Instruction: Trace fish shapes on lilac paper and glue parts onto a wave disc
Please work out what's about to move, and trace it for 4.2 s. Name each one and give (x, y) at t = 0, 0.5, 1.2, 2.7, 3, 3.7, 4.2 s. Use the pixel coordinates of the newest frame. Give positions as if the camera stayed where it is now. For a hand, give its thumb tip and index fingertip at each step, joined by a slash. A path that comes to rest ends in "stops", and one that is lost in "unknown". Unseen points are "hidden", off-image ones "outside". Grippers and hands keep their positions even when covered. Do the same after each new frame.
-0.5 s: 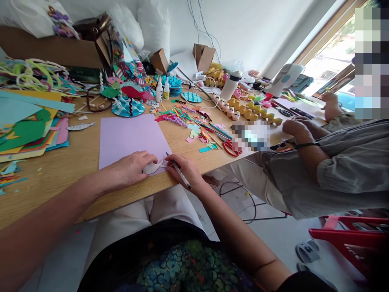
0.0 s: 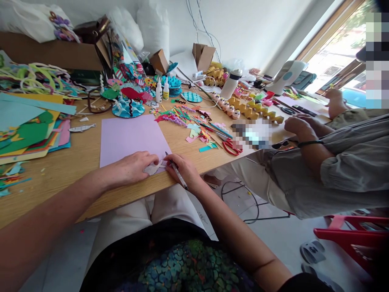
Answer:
clear pen with black cap: (176, 170) (177, 170) (178, 170) (167, 166) (165, 167) (164, 168) (168, 168)
large white paper fish template: (153, 169) (125, 154) (94, 160) (81, 167) stops
left hand: (146, 173)/(156, 168) (123, 158)/(129, 152) (92, 163)/(100, 160) (142, 185)/(147, 175) stops
right hand: (168, 167)/(162, 161) (168, 167)/(163, 161) (169, 166)/(163, 162) (154, 166)/(153, 167) (153, 167)/(151, 167) (153, 168)/(150, 167) (156, 170)/(155, 172)

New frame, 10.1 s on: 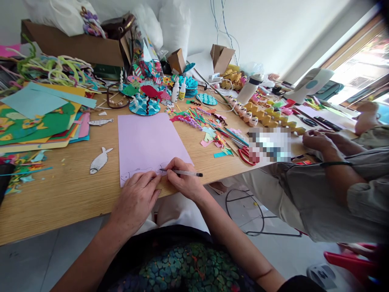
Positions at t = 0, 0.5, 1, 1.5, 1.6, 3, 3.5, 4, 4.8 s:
clear pen with black cap: (182, 172) (181, 172) (181, 172) (181, 172) (181, 172) (181, 171) (181, 172) (181, 171) (214, 222)
left hand: (157, 188)/(161, 176) (157, 188)/(160, 176) (157, 188)/(161, 176) (158, 187)/(161, 177) (158, 188)/(162, 177) (157, 188)/(162, 177) (157, 187)/(162, 177) (157, 188)/(161, 177) (94, 205)/(101, 192)
right hand: (169, 172)/(167, 173) (168, 171)/(166, 173) (168, 171)/(166, 173) (168, 171)/(166, 173) (168, 171)/(166, 173) (168, 171)/(167, 173) (168, 171)/(167, 173) (169, 171)/(167, 172) (192, 208)/(188, 210)

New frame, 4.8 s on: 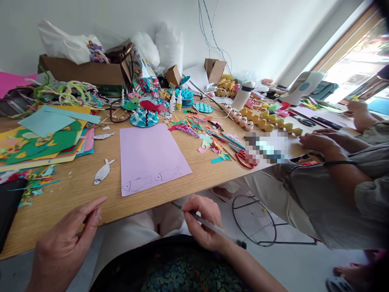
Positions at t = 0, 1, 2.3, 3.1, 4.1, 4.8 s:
clear pen with black cap: (210, 225) (206, 214) (200, 173) (200, 173) (203, 160) (205, 184)
lilac paper sheet: (151, 155) (151, 155) (152, 156) (153, 154) (151, 151) (150, 165)
left hand: (98, 213)/(104, 200) (90, 190)/(99, 183) (114, 187)/(131, 182) (123, 181)/(129, 184) (122, 164)/(118, 164) (115, 206)/(124, 201)
right hand: (188, 213)/(184, 215) (188, 201)/(181, 200) (193, 169)/(188, 164) (197, 173)/(189, 163) (188, 159)/(188, 152) (192, 188)/(190, 178)

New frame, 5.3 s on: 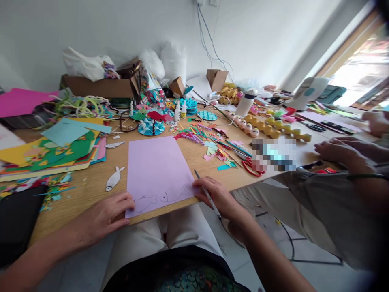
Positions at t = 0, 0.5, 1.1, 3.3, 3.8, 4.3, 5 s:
clear pen with black cap: (208, 195) (208, 190) (207, 186) hidden hidden (181, 119) (198, 165)
left hand: (128, 217)/(133, 215) (108, 160)/(110, 160) (120, 148)/(122, 148) unknown
right hand: (196, 194)/(192, 187) (197, 184)/(192, 183) (198, 177)/(191, 178) (169, 123)/(172, 123) (169, 124)/(173, 123) (179, 125)/(181, 125) (192, 172)/(195, 172)

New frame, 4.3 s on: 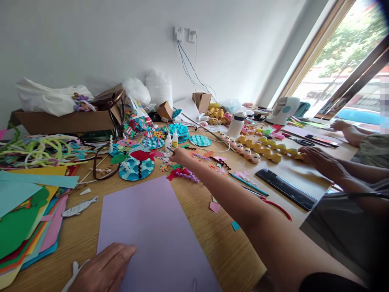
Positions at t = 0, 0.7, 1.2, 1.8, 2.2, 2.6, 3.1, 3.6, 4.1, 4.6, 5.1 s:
clear pen with black cap: (173, 152) (209, 239) (228, 281) (221, 285) (221, 290) outside (219, 289) outside (228, 289) (227, 287) (239, 281)
small white paper fish template: hidden (196, 243) (203, 272) (201, 272) (206, 277) stops
right hand: (171, 159)/(173, 158) (203, 258)/(206, 252) outside/(216, 287) outside/(209, 285) outside outside outside outside outside outside outside

